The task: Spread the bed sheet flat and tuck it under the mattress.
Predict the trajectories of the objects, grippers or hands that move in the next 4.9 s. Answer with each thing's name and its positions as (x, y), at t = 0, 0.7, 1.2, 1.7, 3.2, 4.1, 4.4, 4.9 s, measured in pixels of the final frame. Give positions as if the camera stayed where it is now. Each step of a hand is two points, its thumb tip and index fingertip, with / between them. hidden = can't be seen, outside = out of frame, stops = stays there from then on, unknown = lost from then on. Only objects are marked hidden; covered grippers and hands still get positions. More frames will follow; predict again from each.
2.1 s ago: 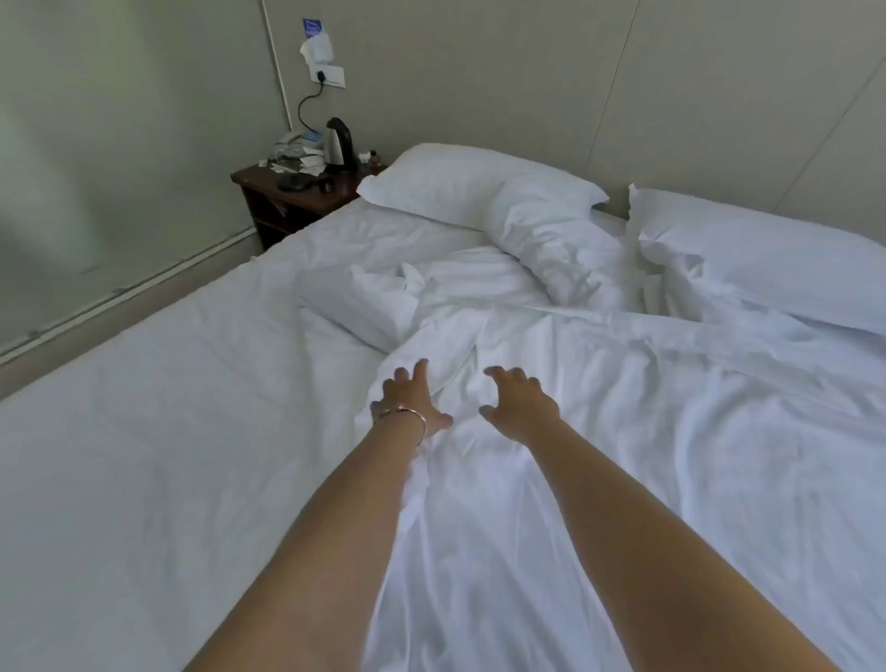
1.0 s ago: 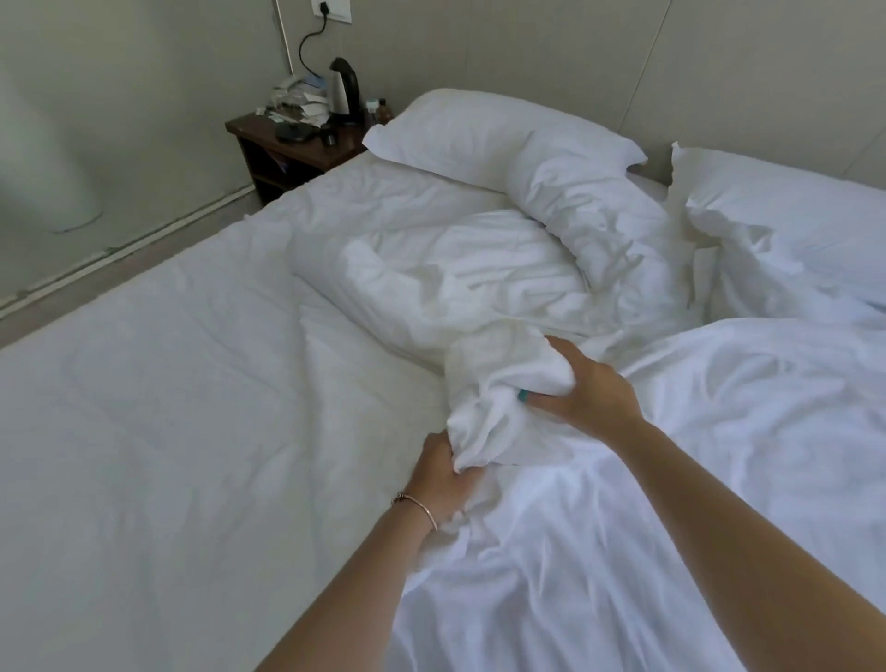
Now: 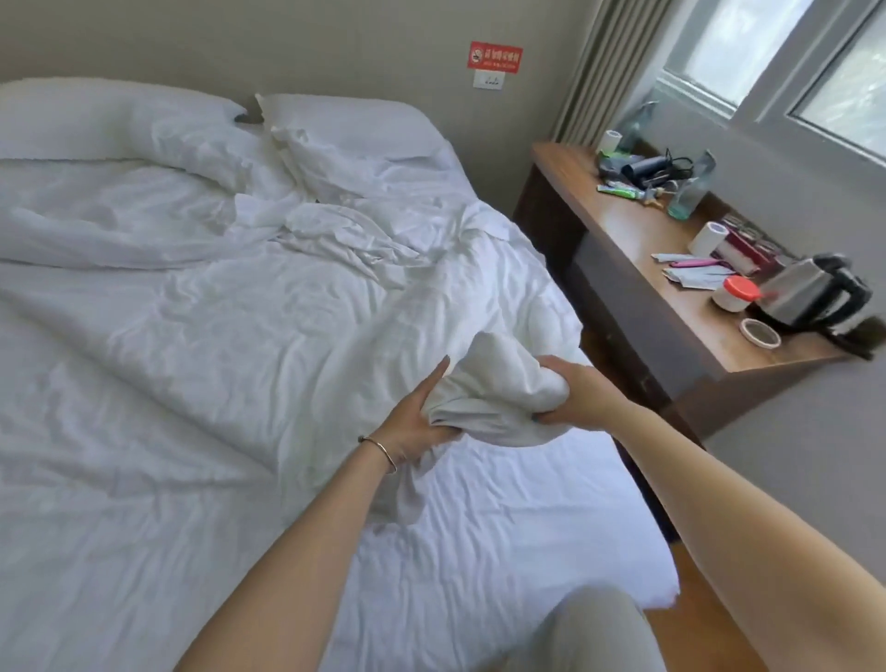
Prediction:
white duvet: (360, 319) (483, 365) (503, 390) (483, 371) (345, 306) (284, 313) (232, 330) (232, 351)
left hand: (462, 431)/(452, 360) (696, 560)/(665, 535) (634, 598)/(596, 549) (564, 575)/(555, 563) (348, 363)/(331, 344) (219, 381)/(226, 355) (87, 541)/(123, 500) (171, 429)/(164, 380)
right hand: (531, 420)/(522, 361) (725, 517)/(692, 506) (645, 553)/(624, 519) (618, 568)/(611, 556) (359, 329)/(402, 302) (219, 436)/(257, 412) (219, 403)/(283, 352) (168, 472)/(230, 412)

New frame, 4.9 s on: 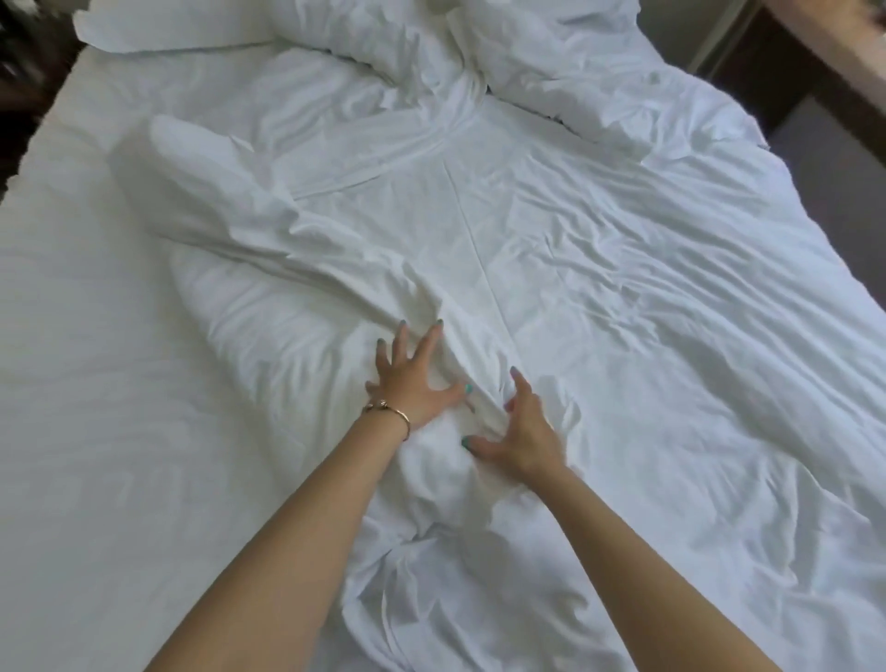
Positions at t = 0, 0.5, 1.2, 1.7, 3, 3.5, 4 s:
white duvet: (512, 291) (415, 365) outside outside outside outside (36, 200)
left hand: (468, 391)/(438, 327) (325, 492)/(337, 452) outside outside outside outside (6, 218)/(30, 224)
right hand: (467, 440)/(514, 368) (249, 667)/(298, 573) outside outside outside outside (29, 245)/(87, 276)

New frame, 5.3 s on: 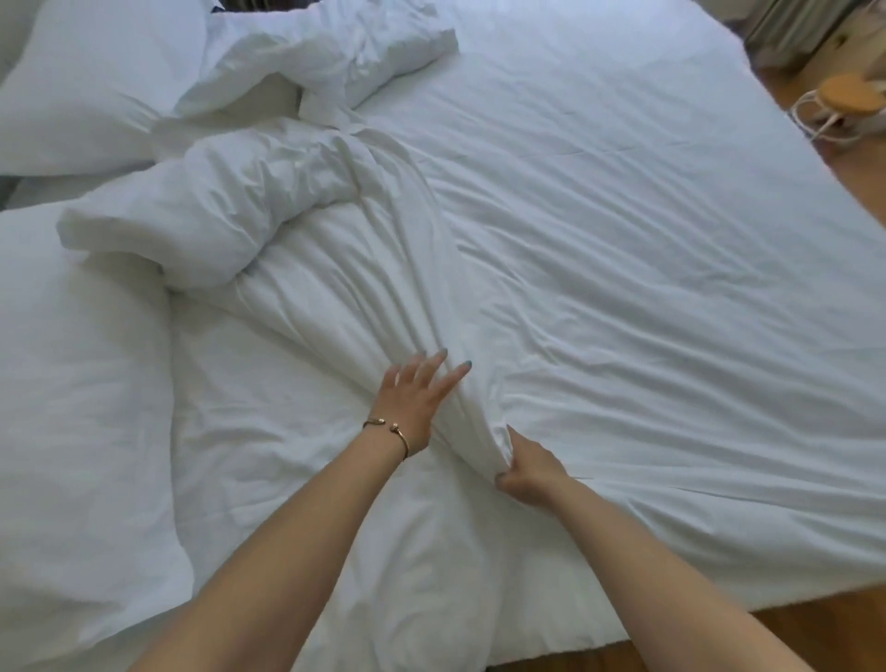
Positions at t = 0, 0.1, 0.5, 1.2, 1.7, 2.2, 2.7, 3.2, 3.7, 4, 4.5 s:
white duvet: (581, 249) (591, 253) (588, 289) (545, 307) (518, 298) (446, 281) (361, 258) (318, 276) (426, 285) (449, 277) (339, 247)
white pillow: (76, 416) (76, 416) (76, 416) (76, 416) (76, 416) (76, 416) outside outside outside stops
left hand: (422, 413)/(463, 356) (420, 406)/(482, 357) (418, 445)/(404, 430) (339, 442)/(337, 380) (304, 569)/(283, 533) (165, 494)/(132, 447) (64, 516)/(20, 469) (32, 558)/(22, 508) (350, 465)/(312, 387) (348, 510)/(335, 448) (251, 314)/(204, 255)
right hand: (502, 480)/(496, 424) (503, 492)/(486, 447) (479, 526)/(488, 459) (457, 524)/(418, 472) (457, 575)/(417, 541) (322, 449)/(394, 391) (311, 448)/(365, 380) (226, 469)/(232, 393) (361, 438)/(386, 421) (372, 401)/(442, 405) (166, 578)/(136, 482)

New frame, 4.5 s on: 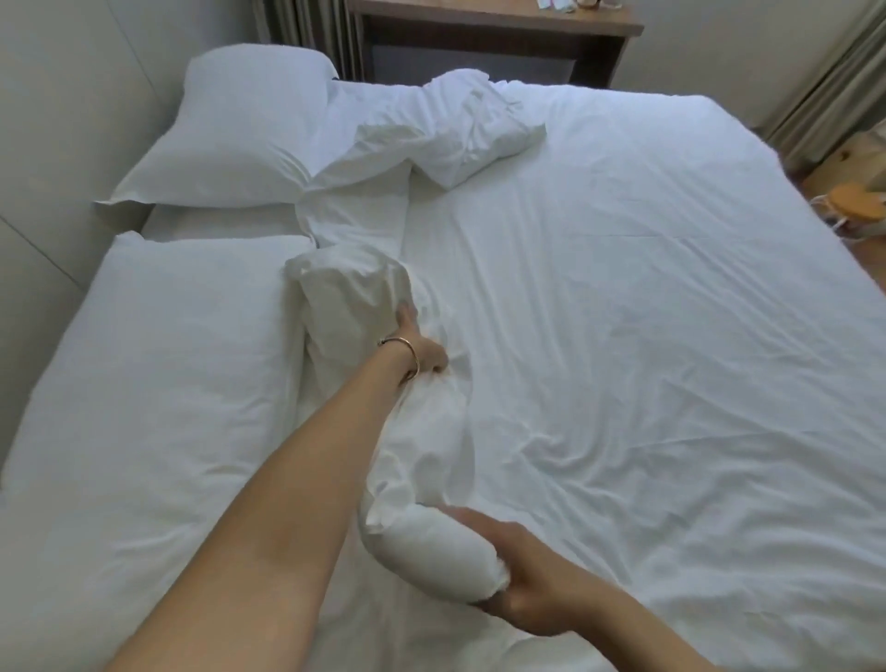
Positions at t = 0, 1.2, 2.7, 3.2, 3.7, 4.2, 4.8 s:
white duvet: (581, 319) (296, 395) (245, 363) (362, 373) (544, 462) (701, 474) (730, 497)
left hand: (449, 357)/(401, 302) outside (54, 508)/(9, 496) (172, 573)/(128, 560) outside outside outside/(652, 670)
right hand: (453, 582)/(427, 496) (99, 534)/(118, 450) (96, 460)/(92, 421) (200, 600)/(215, 530) outside outside outside/(795, 614)

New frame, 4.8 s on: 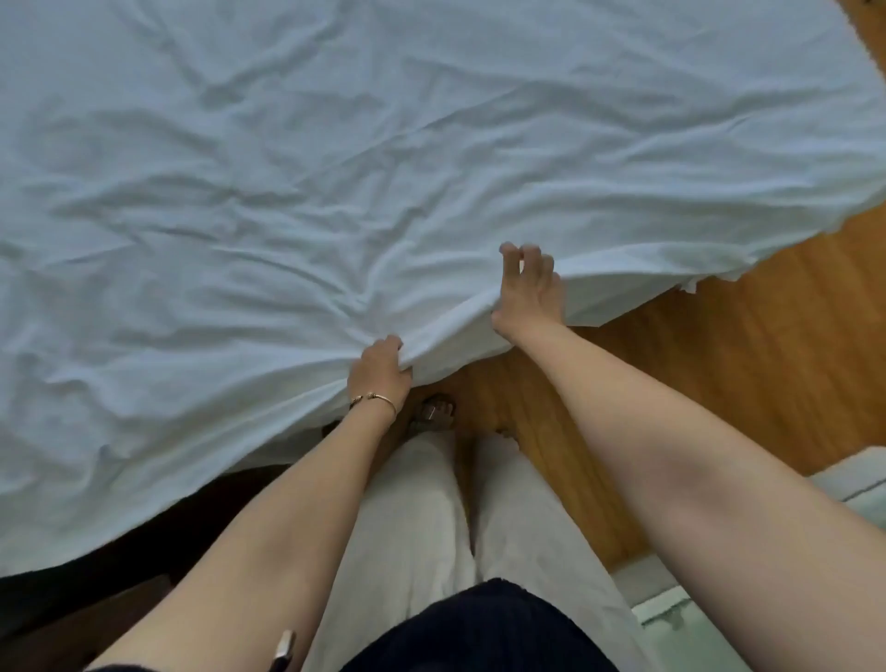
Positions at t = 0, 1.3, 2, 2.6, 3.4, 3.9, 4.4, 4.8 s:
white duvet: (401, 152) (125, 242) outside outside outside outside (183, 178) (438, 86)
left hand: (403, 364)/(400, 349) (94, 558)/(66, 565) outside outside outside (58, 494)/(73, 481) (319, 459)/(316, 427) (577, 343)/(556, 345)
right hand: (507, 314)/(502, 254) (212, 512)/(186, 480) (44, 579)/outside (80, 575)/outside (50, 565)/outside (216, 477)/(202, 478) (398, 451)/(402, 405) (648, 373)/(654, 330)

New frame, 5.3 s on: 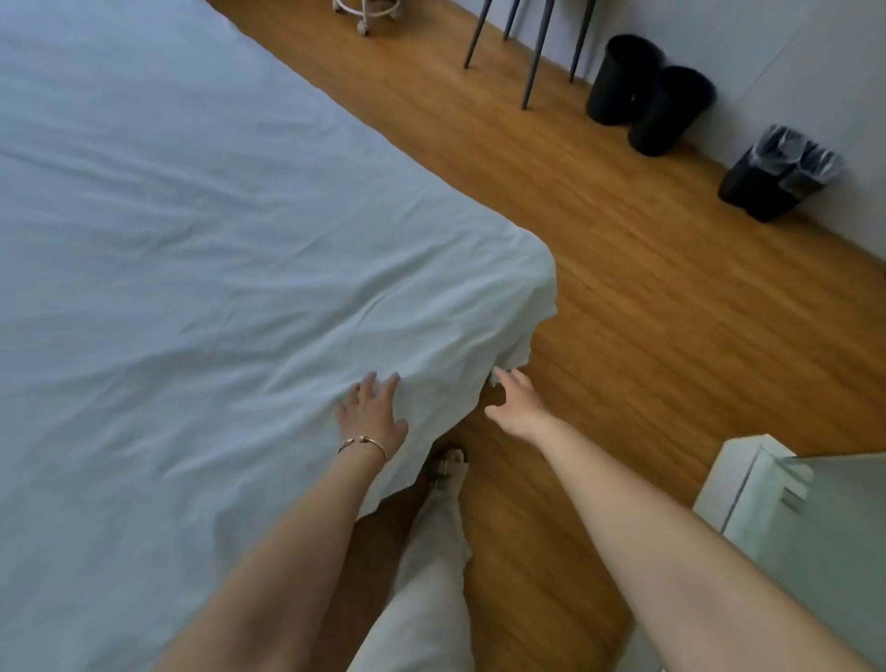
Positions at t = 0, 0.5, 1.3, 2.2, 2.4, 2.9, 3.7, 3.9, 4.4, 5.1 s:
white duvet: (208, 291) (322, 215) (268, 239) (118, 303) (118, 303) (118, 303) (118, 303) (118, 303) outside outside
left hand: (403, 418)/(393, 374) (458, 362)/(474, 317) (483, 243)/(430, 238) (502, 156)/(486, 180) (495, 87)/(472, 107) (384, 18)/(385, 47) outside outside outside outside
right hand: (488, 407)/(496, 367) (541, 301)/(522, 258) (483, 239)/(452, 208) (513, 110)/(495, 119) (506, 81)/(494, 89) (398, 14)/(395, 29) outside outside outside outside

